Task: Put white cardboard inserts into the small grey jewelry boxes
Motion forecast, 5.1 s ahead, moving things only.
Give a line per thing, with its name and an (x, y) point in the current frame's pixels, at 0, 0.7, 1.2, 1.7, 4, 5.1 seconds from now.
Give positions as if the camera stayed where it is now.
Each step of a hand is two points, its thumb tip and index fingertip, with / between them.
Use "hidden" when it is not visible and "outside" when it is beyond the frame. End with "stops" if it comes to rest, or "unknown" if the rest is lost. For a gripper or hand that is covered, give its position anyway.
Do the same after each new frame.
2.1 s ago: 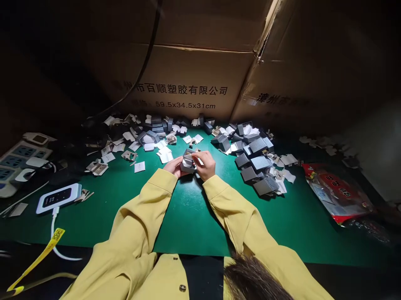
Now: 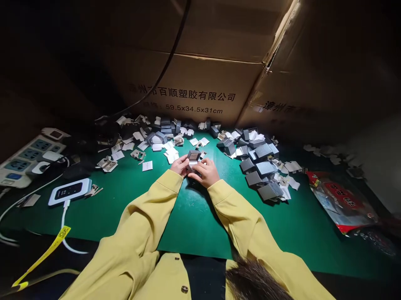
small grey jewelry box: (194, 160) (165, 150) (173, 151) (175, 157) (184, 169) (185, 166)
white cardboard insert: (193, 163) (166, 153) (172, 155) (175, 158) (180, 172) (181, 168)
white cardboard insert: hidden hidden (183, 144) (195, 156) (197, 168) (198, 166)
left hand: (191, 159)/(194, 154) (160, 149)/(165, 142) (167, 149)/(174, 141) (172, 153)/(181, 149) (183, 160)/(188, 160) (184, 157)/(188, 157)
right hand: (187, 175)/(191, 169) (195, 159)/(191, 155) (179, 143)/(181, 142) (196, 162)/(194, 159) (197, 173)/(195, 163) (197, 171)/(197, 163)

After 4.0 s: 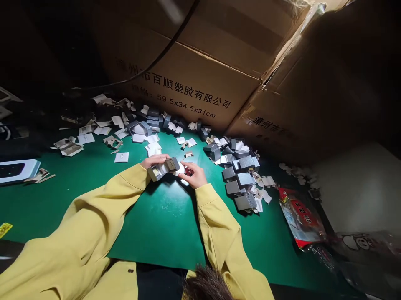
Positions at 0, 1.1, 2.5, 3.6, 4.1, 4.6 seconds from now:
small grey jewelry box: (164, 168) (166, 165) (176, 162) stops
left hand: (165, 158)/(170, 160) (167, 155)/(171, 156) (175, 166)/(177, 154) (172, 165)/(173, 153) stops

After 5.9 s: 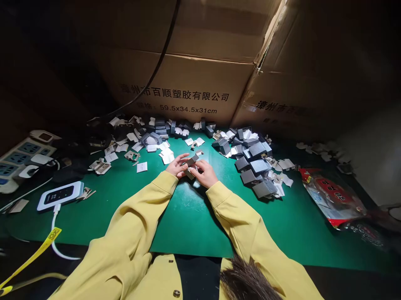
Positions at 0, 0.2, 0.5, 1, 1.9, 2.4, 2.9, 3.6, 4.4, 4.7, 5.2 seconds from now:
small grey jewelry box: (192, 164) (193, 165) (193, 165) (193, 164) (192, 163) (190, 163) (194, 168) (196, 172) (199, 173) (198, 170) (195, 167)
left hand: (188, 165)/(188, 155) (189, 166)/(189, 155) (189, 165)/(190, 156) (189, 166)/(189, 156) (190, 165)/(187, 158) (188, 163)/(186, 157) (190, 164)/(194, 160) (196, 171)/(198, 170) (200, 176)/(199, 174) (199, 173)/(196, 170) (199, 172)/(197, 166)
right hand: (190, 170)/(189, 168) (190, 170)/(188, 168) (191, 170)/(186, 166) (190, 170)/(189, 168) (190, 170)/(188, 171) (194, 172)/(188, 171) (196, 168)/(200, 175) (196, 171)/(199, 172) (202, 168)/(205, 172) (199, 169)/(203, 168) (197, 171)/(199, 167)

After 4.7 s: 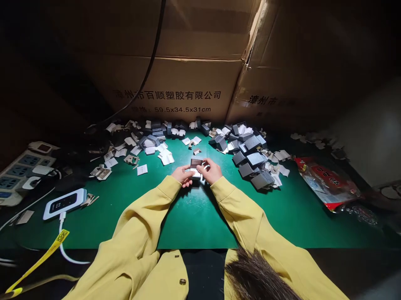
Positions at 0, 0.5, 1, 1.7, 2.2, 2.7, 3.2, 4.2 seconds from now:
left hand: (198, 172)/(195, 169) (198, 170)/(196, 166) (199, 173)/(195, 166) (200, 174)/(195, 165) (193, 176)/(197, 169) (196, 177)/(197, 178) (188, 165)/(195, 173) (197, 174)/(198, 162)

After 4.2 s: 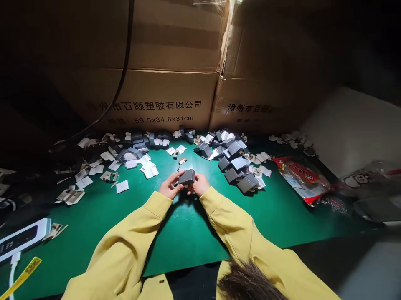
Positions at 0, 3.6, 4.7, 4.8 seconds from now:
small grey jewelry box: hidden (129, 161) (166, 179) (169, 186)
left hand: (183, 186)/(184, 172) (132, 161)/(127, 159) (162, 170)/(174, 171) (167, 172)/(177, 174)

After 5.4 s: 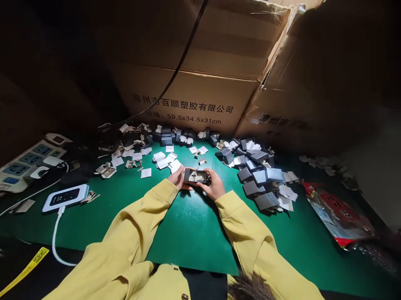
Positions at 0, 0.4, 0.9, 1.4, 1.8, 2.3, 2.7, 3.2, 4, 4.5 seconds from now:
small grey jewelry box: (196, 177) (191, 169) (159, 160) (173, 163) (183, 164) (187, 166) stops
white cardboard insert: (175, 166) (175, 166) (177, 168) (189, 164) (191, 153) (187, 167) stops
left hand: (188, 168)/(195, 171) (184, 167)/(189, 163) (149, 158)/(165, 154) (165, 157)/(176, 157) (177, 161)/(185, 161) (180, 163)/(186, 165) stops
right hand: (197, 183)/(201, 171) (191, 184)/(195, 177) (178, 170)/(183, 166) (192, 160)/(192, 161) (196, 152)/(195, 152) (190, 166)/(186, 164) (190, 162)/(188, 164) (187, 166)/(186, 164) (187, 162)/(188, 163) (186, 169)/(187, 167)

